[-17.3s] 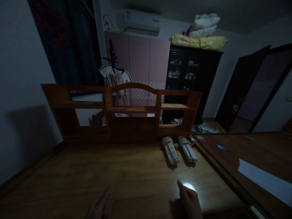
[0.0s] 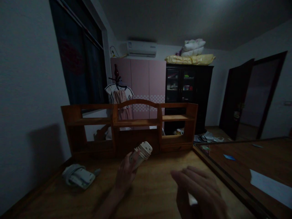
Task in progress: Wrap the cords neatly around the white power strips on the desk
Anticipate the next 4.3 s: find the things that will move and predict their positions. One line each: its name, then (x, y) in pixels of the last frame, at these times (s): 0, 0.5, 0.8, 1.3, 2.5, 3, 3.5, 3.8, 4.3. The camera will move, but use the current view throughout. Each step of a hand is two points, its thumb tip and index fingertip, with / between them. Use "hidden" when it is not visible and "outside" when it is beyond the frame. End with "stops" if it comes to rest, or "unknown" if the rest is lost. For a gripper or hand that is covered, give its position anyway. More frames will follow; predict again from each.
long white power strip with cream cord: (137, 158) (146, 167) (150, 171) (142, 167) (146, 170) (144, 167) (138, 159) (137, 159) (140, 161)
left hand: (133, 166)/(139, 152) (141, 171)/(152, 167) (146, 174)/(156, 172) (139, 172)/(150, 163) (138, 173)/(148, 162) (136, 175)/(148, 161) (133, 170)/(136, 153) (134, 169)/(135, 153) (133, 171)/(137, 154)
right hand: (172, 184)/(166, 172) (156, 149)/(150, 155) (157, 153)/(150, 155) (153, 159)/(153, 148) (165, 152)/(166, 147) (167, 152)/(168, 147) (167, 151)/(169, 147) (165, 154)/(167, 150) (163, 157)/(165, 152)

